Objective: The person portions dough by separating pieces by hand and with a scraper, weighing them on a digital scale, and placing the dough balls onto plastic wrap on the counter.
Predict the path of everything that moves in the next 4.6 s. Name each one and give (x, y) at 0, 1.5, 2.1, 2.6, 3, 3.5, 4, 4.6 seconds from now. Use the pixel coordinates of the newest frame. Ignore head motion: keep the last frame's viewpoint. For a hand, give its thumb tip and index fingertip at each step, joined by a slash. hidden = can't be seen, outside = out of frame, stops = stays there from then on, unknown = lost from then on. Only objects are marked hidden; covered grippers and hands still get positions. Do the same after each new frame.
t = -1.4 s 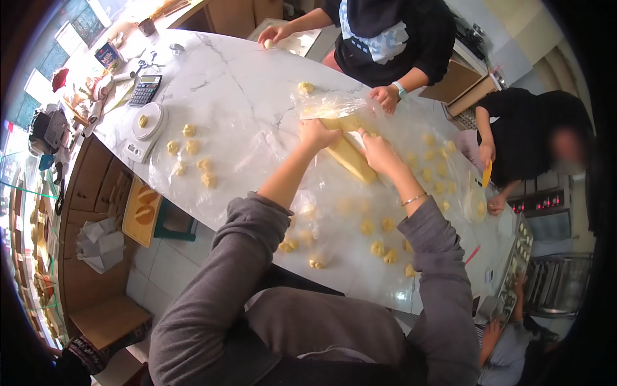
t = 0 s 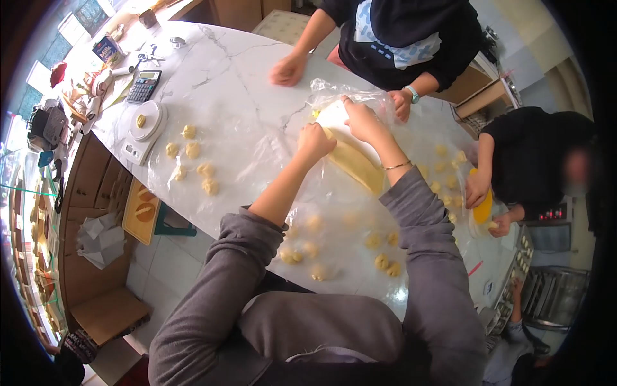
white plastic dough scraper: (345, 127) (366, 135) (374, 156) (388, 174) (373, 147) (471, 183) (209, 221) (139, 166)
large chunk of yellow dough: (353, 166) (359, 172) (365, 173) (366, 175) (362, 166) (235, 179) (100, 230) (118, 126)
crumpled clear plastic dough cover: (347, 99) (354, 100) (347, 119) stops
left hand: (331, 141)/(317, 133) (339, 160)/(334, 135) (354, 175)/(337, 142) (360, 185)/(351, 155) (355, 168)/(351, 150) (220, 175)/(224, 156) (99, 229)/(98, 218) (119, 133)/(116, 118)
right hand: (345, 119)/(342, 95) (368, 123)/(367, 100) (380, 159)/(373, 139) (387, 164)/(385, 143) (382, 157)/(381, 139) (502, 203)/(525, 176) (213, 237)/(239, 191) (134, 162)/(150, 134)

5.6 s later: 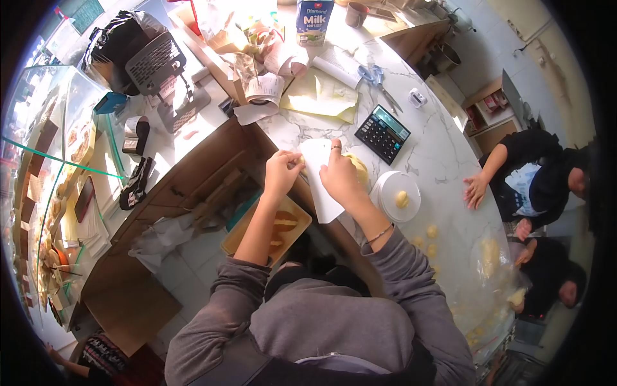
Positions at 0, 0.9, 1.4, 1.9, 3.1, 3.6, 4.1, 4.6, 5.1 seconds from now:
white plastic dough scraper: (322, 179) (334, 167) (323, 182) (320, 167) (482, 258) (474, 248) (478, 236) (477, 233) (483, 250)
large chunk of yellow dough: (356, 170) (356, 170) (356, 170) (356, 170) (356, 170) (345, 170) (347, 170) (336, 167) (352, 172)
left hand: (302, 166)/(299, 154) (305, 159)/(303, 152) (308, 168)/(306, 158) (303, 168)/(298, 165) (319, 162)/(313, 144) (310, 160)/(309, 153) (327, 143)/(328, 134) (301, 151)/(300, 144) (404, 197)/(401, 182)
right hand: (325, 167)/(338, 140) (337, 152)/(356, 126) (324, 160)/(335, 133) (323, 142)/(340, 122) (498, 259)/(510, 248) (492, 252)/(503, 243) (495, 237)/(507, 230) (494, 234)/(507, 226) (500, 253)/(510, 248)

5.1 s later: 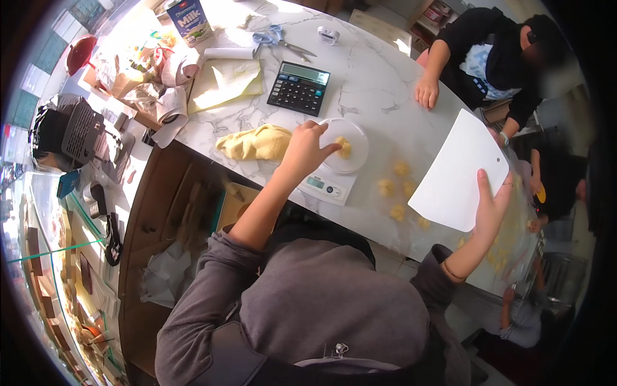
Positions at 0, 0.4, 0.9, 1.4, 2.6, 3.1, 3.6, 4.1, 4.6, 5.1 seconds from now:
white plastic dough scraper: (459, 172) (477, 234) (449, 268) (453, 264) (233, 145) (226, 158) (234, 139) (391, 68) (425, 89) (472, 138)
small dough ball: (343, 148) (346, 157) (380, 203) hidden hidden hidden hidden (375, 205) stops
small dough ball: hidden hidden hidden hidden hidden hidden (205, 159) (349, 135) (378, 153) (387, 138)
left hand: (336, 145)/(328, 130) (345, 163)/(345, 151) (378, 209)/(394, 206) (371, 216)/(384, 204) (226, 162)/(213, 140) (219, 161)/(213, 146) (208, 158)/(202, 151) (327, 143)/(328, 132) (367, 153)/(368, 143) (384, 141)/(383, 137)
right hand: (483, 170)/(496, 159) (494, 236)/(502, 227) (462, 266)/(465, 256) (466, 264)/(466, 254) (226, 128)/(222, 99) (212, 148)/(211, 121) (229, 117)/(231, 97) (412, 55)/(423, 33) (444, 87)/(448, 81) (489, 139)/(489, 131)

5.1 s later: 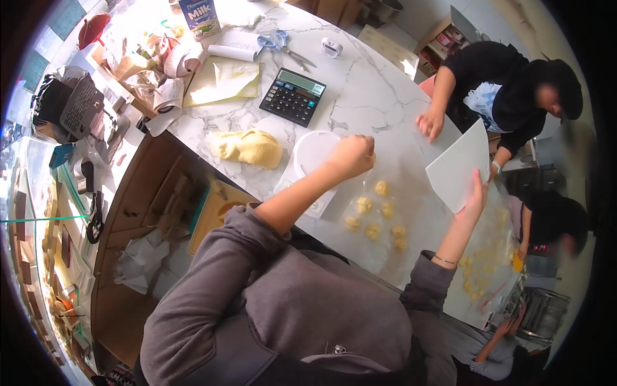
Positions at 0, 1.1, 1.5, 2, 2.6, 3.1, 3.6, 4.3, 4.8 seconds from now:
white plastic dough scraper: (460, 167) (467, 196) (473, 220) (467, 222) (237, 164) (223, 165) (232, 129) (459, 241) (472, 259)
small dough ball: (372, 157) (325, 153) stops
left hand: (368, 160)/(368, 156) (224, 152)/(213, 136) (219, 152)/(212, 140) (222, 155)/(217, 152) (214, 161)/(211, 158) (219, 166)/(213, 157) (211, 166)/(202, 162) (310, 158)/(312, 139) (218, 154)/(209, 137)
right hand: (477, 170)/(479, 162) (486, 201)/(485, 191) (493, 229)/(493, 222) (488, 233)/(492, 227) (227, 151)/(229, 114) (216, 156)/(213, 129) (230, 116)/(245, 79) (481, 245)/(498, 233) (491, 268)/(503, 259)

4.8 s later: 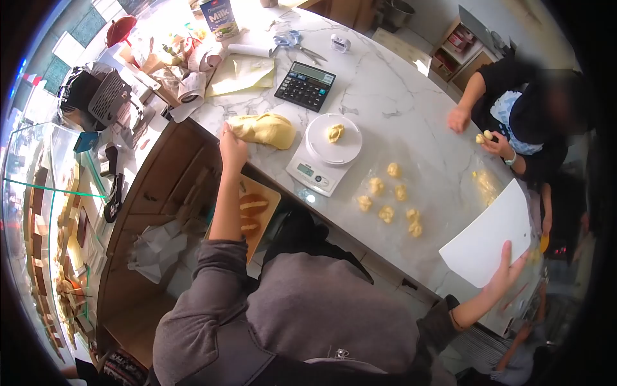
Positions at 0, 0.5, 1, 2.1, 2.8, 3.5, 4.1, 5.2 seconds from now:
white plastic dough scraper: (490, 236) (482, 252) (475, 248) (263, 131) (250, 147) (321, 92) (452, 171) (483, 209)
large chunk of yellow dough: (263, 129) (276, 128) (280, 131) hidden (260, 120) (260, 120) (260, 120) (276, 128)
left hand: (236, 137)/(228, 122) (256, 123)/(264, 106) (268, 105)/(273, 87) (245, 135)/(243, 132) (244, 143)/(238, 135) (254, 120)/(249, 116) (329, 135)/(329, 133) (261, 118)/(258, 106)
right hand: (511, 244)/(523, 235) (502, 260)/(514, 253) (496, 253)/(508, 247) (257, 118)/(262, 89) (246, 128)/(247, 102) (330, 76)/(343, 51) (475, 167)/(491, 155) (513, 216)/(518, 215)

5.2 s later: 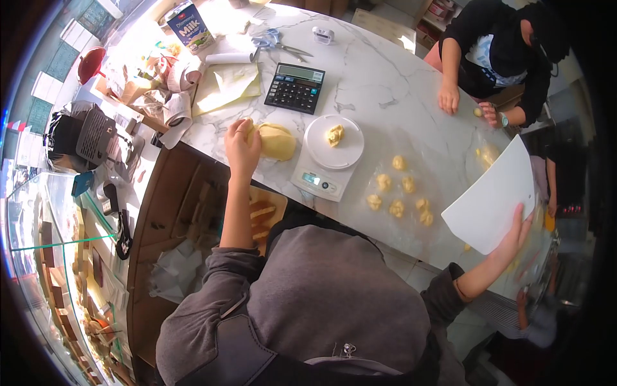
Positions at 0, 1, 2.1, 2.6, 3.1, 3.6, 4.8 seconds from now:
white plastic dough scraper: (493, 198) (487, 193) (413, 281) (470, 287) (407, 255) (414, 259) (447, 259)
small dough ball: (335, 135) (335, 135) (335, 139) (406, 270) (416, 216) hidden (415, 231)
clear plastic wrap sheet: (405, 193) (405, 193) (405, 200) (425, 213) (415, 191) (412, 197) (410, 205)
left hand: (255, 132)/(249, 121) (236, 130)/(234, 120) (342, 149)/(342, 139) (406, 275)/(419, 257) (419, 231)/(428, 209) (407, 229)/(415, 221) (375, 244)/(381, 229)
right hand: (522, 206)/(527, 200) (518, 199)/(524, 191) (434, 251)/(431, 250) (464, 249)/(455, 243) (420, 220)/(432, 206) (426, 228)/(435, 217) (458, 230)/(449, 232)

